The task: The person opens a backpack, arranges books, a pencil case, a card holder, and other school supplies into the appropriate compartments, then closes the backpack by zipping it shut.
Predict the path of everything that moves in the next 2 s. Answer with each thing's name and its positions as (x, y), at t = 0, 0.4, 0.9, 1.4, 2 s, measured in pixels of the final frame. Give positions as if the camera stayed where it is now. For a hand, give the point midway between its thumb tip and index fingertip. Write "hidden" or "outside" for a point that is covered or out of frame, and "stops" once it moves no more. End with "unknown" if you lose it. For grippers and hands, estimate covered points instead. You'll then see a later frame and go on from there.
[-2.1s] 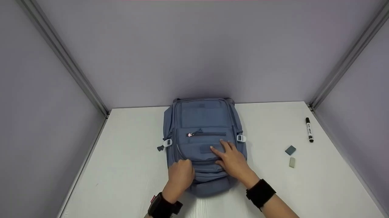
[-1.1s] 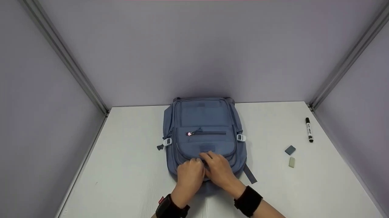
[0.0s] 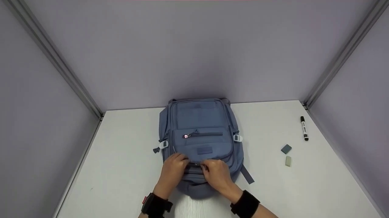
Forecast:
left hand: (187, 161) (186, 161) (189, 162) (197, 161) (196, 161)
right hand: (201, 166) (209, 164) (223, 161) stops

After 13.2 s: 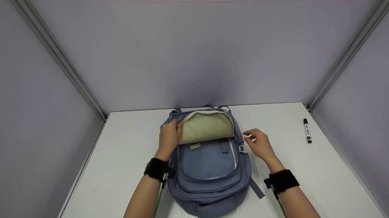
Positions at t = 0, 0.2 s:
right hand: (244, 136) (261, 133)

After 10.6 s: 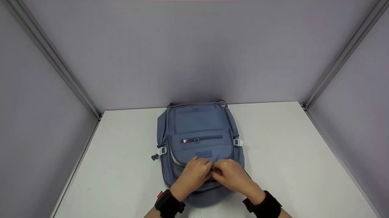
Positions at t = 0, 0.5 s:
right hand: (213, 174) (216, 166)

